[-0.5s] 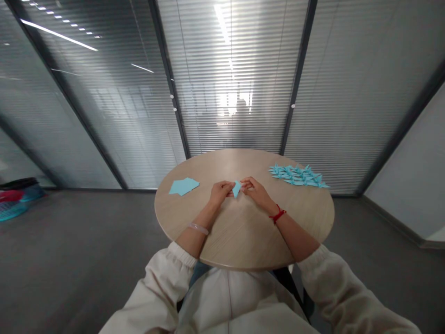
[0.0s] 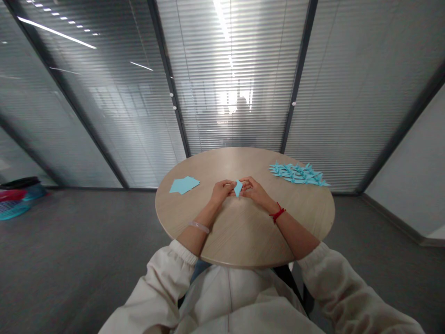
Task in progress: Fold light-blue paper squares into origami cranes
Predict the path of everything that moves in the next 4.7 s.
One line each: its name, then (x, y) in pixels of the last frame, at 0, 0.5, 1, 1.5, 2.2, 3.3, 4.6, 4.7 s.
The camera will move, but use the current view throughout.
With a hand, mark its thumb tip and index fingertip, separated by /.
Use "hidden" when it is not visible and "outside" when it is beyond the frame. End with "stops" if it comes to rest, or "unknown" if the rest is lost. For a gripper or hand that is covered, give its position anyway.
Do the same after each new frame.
right hand: (241, 194)/(240, 182) (241, 194)/(240, 182) (240, 190)/(240, 184) (241, 190)/(239, 185) (242, 185)/(242, 187) (242, 186)/(241, 187) (238, 191)/(235, 195) (237, 192)/(236, 196)

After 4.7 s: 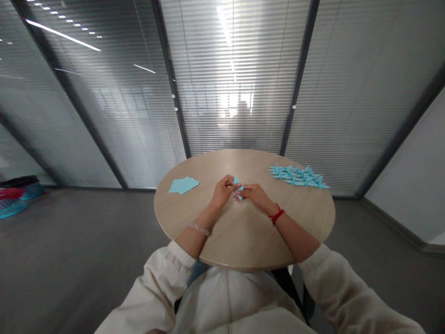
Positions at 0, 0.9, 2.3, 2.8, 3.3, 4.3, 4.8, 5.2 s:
left hand: (242, 186)/(236, 184) (242, 189)/(237, 184) (239, 184)/(233, 184) (240, 183)/(241, 185) (235, 182)/(233, 186) (242, 186)/(241, 193) (247, 194)/(245, 195) (242, 186)/(238, 190)
right hand: (237, 193)/(236, 197) (242, 184)/(242, 193) (244, 184)/(244, 189) (242, 187)/(243, 187) (240, 195)/(234, 188) (242, 183)/(241, 187) (243, 183)/(243, 186) (240, 186)/(242, 188)

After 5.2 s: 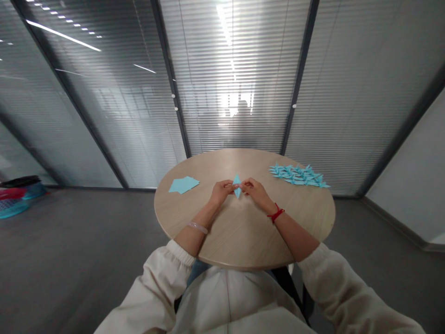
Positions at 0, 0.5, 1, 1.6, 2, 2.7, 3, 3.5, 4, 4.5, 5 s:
left hand: (242, 186)/(238, 189) (239, 185)/(238, 185) (239, 184)/(238, 186) (243, 186)/(238, 187) (242, 186)/(238, 188) (234, 178)/(233, 185) (235, 176)/(234, 184) (232, 176)/(233, 182) (238, 182)/(235, 183) (233, 178)/(230, 181) (234, 180)/(235, 181)
right hand: (240, 185)/(242, 187) (242, 184)/(244, 187) (243, 184)/(244, 186) (240, 188)/(241, 190) (237, 191)/(238, 194) (239, 186)/(242, 190) (242, 182)/(243, 186) (245, 181)/(245, 185) (244, 181)/(244, 186) (250, 176)/(249, 179) (244, 181)/(244, 179)

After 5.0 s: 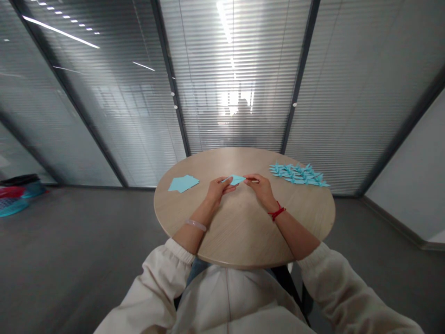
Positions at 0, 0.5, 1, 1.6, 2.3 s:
left hand: (234, 179)/(234, 180) (236, 181)/(237, 183) (238, 183)/(238, 184) (240, 184)/(240, 183) (242, 185)/(241, 185)
right hand: (244, 180)/(243, 178) (239, 187)/(239, 185) (239, 187)/(239, 186) (241, 184)/(242, 184) (241, 184)/(244, 184)

